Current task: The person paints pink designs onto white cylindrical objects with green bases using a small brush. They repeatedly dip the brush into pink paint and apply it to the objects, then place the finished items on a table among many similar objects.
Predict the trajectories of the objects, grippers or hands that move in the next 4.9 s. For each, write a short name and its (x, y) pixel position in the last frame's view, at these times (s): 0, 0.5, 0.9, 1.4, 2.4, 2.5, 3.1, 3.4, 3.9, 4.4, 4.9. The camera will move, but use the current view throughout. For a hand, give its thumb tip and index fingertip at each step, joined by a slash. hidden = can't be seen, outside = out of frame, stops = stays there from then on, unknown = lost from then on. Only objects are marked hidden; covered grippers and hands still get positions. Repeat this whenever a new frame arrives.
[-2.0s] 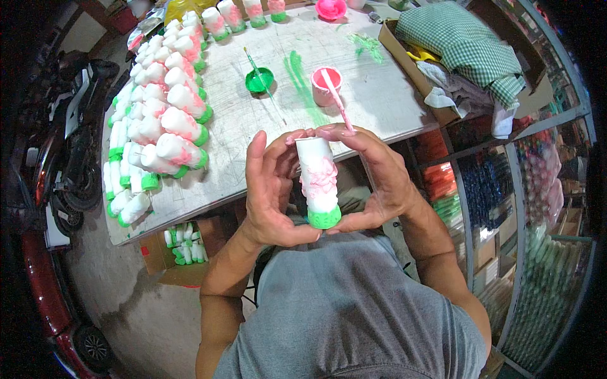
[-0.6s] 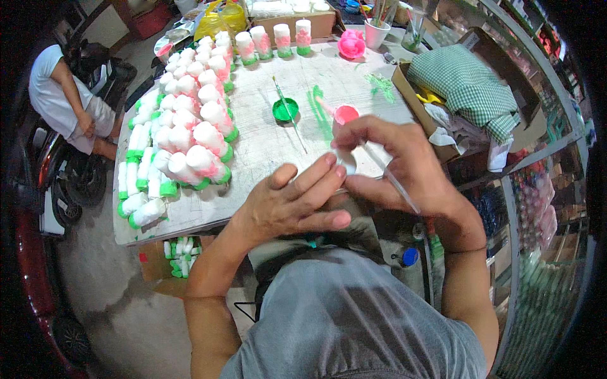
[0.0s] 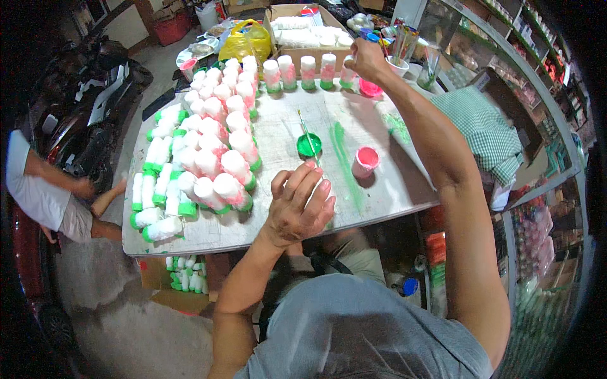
white candle with green base and pink flower: (348, 74) (328, 68) (325, 70) (325, 70) (335, 65) (332, 64) (333, 67) stops
white candle with green base: (161, 132) (161, 132) (161, 132) (161, 132) (161, 132) (161, 132) (161, 132) (161, 132) (119, 171) (235, 192) (365, 214)
thin pink paintbrush: hidden hidden hidden hidden hidden hidden hidden (93, 173) (81, 180) (161, 191) (437, 186)
left hand: (331, 199)/(326, 182) (306, 185)/(297, 161) (303, 188)/(294, 161) (297, 180)/(289, 154) (315, 118)/(306, 74) (316, 116)/(308, 71) (152, 139)/(132, 98) (111, 197)/(101, 183) (99, 191)/(93, 184) (161, 254)/(175, 218) (413, 249)/(387, 176)
right hand: (347, 63)/(354, 50) (322, 58)/(328, 45) (308, 56)/(316, 42) (300, 56)/(303, 40) (321, 49)/(326, 41) (318, 48)/(323, 40) (179, 112)/(176, 76) (114, 209)/(105, 186) (103, 215)/(95, 193) (202, 291)/(137, 210) (411, 253)/(426, 200)

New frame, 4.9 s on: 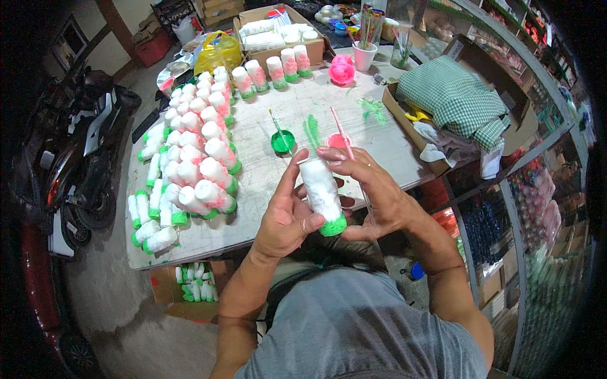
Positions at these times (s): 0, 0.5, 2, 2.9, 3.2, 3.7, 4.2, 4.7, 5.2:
white candle with green base: (322, 196) (320, 207) (314, 187) (324, 195) (325, 195) (330, 196) (330, 198) stops
thin pink paintbrush: (349, 152) (338, 156) (358, 123) (379, 164) (380, 162) (375, 164) (383, 170) (381, 175) (383, 182)
left hand: (325, 223)/(303, 151) (323, 229)/(301, 166) (314, 195)/(294, 140) (339, 206)/(311, 149) (341, 208)/(315, 150) (348, 207)/(324, 150) (349, 212)/(322, 153) (350, 213)/(320, 157) (345, 217)/(312, 160)
right hand: (337, 229)/(328, 167) (338, 214)/(330, 159) (357, 123)/(359, 122) (375, 161)/(373, 163) (377, 156)/(374, 160) (379, 152)/(374, 158) (386, 161)/(381, 166) (381, 170)/(379, 172) (383, 180)/(381, 179)

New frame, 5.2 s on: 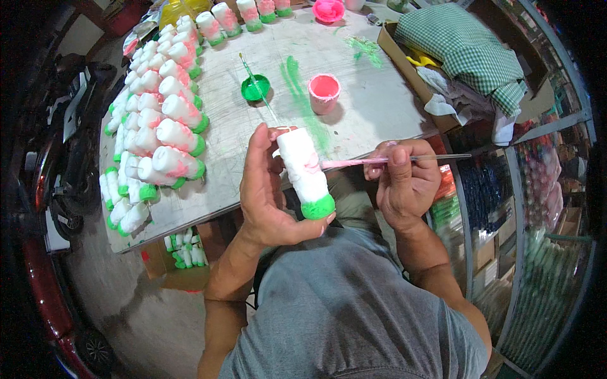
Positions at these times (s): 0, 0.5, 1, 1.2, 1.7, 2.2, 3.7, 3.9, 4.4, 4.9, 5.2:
white candle with green base: (306, 174) (284, 182) (284, 180) (285, 182) (291, 178) (299, 179) (313, 175) (314, 176) (316, 181) (319, 188) (314, 181)
thin pink paintbrush: (395, 159) (368, 190) (347, 216) (363, 221) (363, 224) (382, 211) (401, 175) (407, 166) (389, 207) (411, 159) (392, 207)
left hand: (327, 215)/(264, 123) (304, 214)/(240, 135) (304, 211)/(238, 136) (305, 209)/(241, 137) (310, 208)/(248, 132) (316, 211)/(257, 133) (325, 201)/(278, 130) (325, 207)/(277, 129) (326, 210)/(282, 133) (328, 216)/(291, 142) (324, 212)/(283, 134)
right hand: (395, 157)/(390, 154) (351, 196)/(361, 184) (324, 232)/(342, 216) (325, 231)/(341, 217) (334, 235)/(353, 220) (359, 218)/(369, 207) (390, 174)/(390, 164) (395, 167)/(393, 158) (360, 205)/(374, 197) (392, 166)/(390, 155) (362, 207)/(372, 193)

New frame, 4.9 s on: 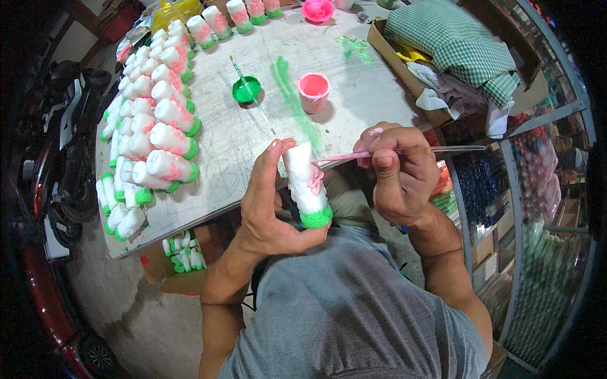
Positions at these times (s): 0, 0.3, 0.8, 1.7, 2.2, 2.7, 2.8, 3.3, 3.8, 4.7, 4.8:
white candle with green base: (307, 185) (302, 178) (317, 182) (317, 175) (317, 174) (321, 171) (321, 172) (316, 176) (313, 174) (307, 176) (304, 177)
thin pink paintbrush: (398, 152) (381, 202) (391, 129) (391, 210) (397, 161) (381, 224) (387, 212) (394, 165) (400, 181) (397, 180) (394, 181)
left hand: (319, 214)/(278, 140) (314, 209)/(269, 131) (328, 215)/(286, 136) (325, 193)/(303, 144) (323, 189)/(302, 145) (330, 186)/(305, 141) (334, 187)/(305, 143) (329, 189)/(287, 144) (329, 188)/(284, 141) (323, 194)/(275, 139) (322, 196)/(271, 141)
right hand: (379, 160)/(377, 149) (350, 203)/(360, 188) (396, 121)/(381, 125) (350, 207)/(368, 193) (385, 160)/(381, 159) (349, 209)/(366, 201) (352, 208)/(370, 198) (386, 162)/(382, 161) (375, 175)/(381, 169) (390, 179)/(390, 169) (392, 180)/(389, 170)

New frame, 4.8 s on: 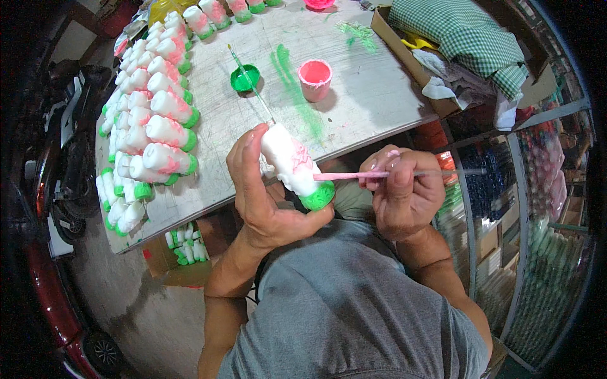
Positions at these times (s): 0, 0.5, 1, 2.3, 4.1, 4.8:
white candle with green base: (297, 168) (272, 179) (272, 182) (280, 182) (262, 177) (273, 178)
thin pink paintbrush: (398, 173) (361, 187) (364, 195) (368, 189) (344, 200) (364, 184)
left hand: (318, 189)/(257, 127) (295, 199)/(232, 147) (289, 197)/(233, 149) (294, 198)/(249, 147) (281, 205)/(234, 142) (290, 205)/(247, 144)
right hand: (396, 172)/(393, 161) (357, 187)/(358, 176) (348, 194)/(353, 184) (351, 184)/(354, 177) (318, 196)/(330, 187) (344, 179)/(356, 173)

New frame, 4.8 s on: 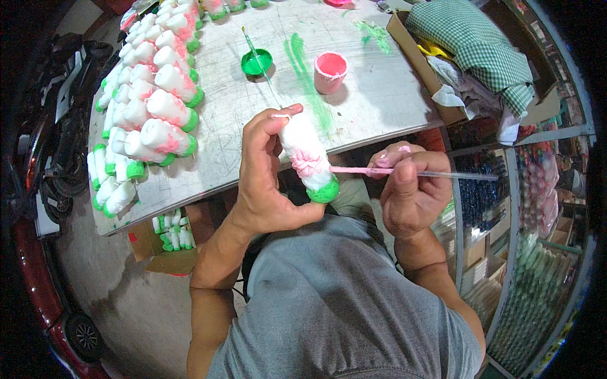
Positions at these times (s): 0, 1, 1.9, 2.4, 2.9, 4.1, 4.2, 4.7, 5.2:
white candle with green base: (308, 158) (312, 161) (299, 159) (312, 163) (308, 166) (327, 155) (329, 154) (333, 156) (320, 163)
thin pink paintbrush: (412, 172) (417, 143) (408, 149) (403, 156) (397, 166) (421, 128) (418, 127) (418, 128) (436, 138)
left hand: (318, 191)/(288, 115) (324, 196)/(291, 114) (308, 194)/(263, 104) (315, 195)/(297, 111) (311, 197)/(290, 112) (334, 191)/(316, 107) (334, 194)/(316, 108) (337, 199)/(319, 109) (329, 221)/(296, 104)
right hand: (393, 165)/(403, 161) (418, 134)/(415, 133) (416, 150)/(411, 140) (390, 154)/(399, 146) (384, 167)/(393, 154) (429, 121)/(419, 121) (424, 118)/(415, 118) (416, 122)/(411, 121) (462, 152)/(440, 133)

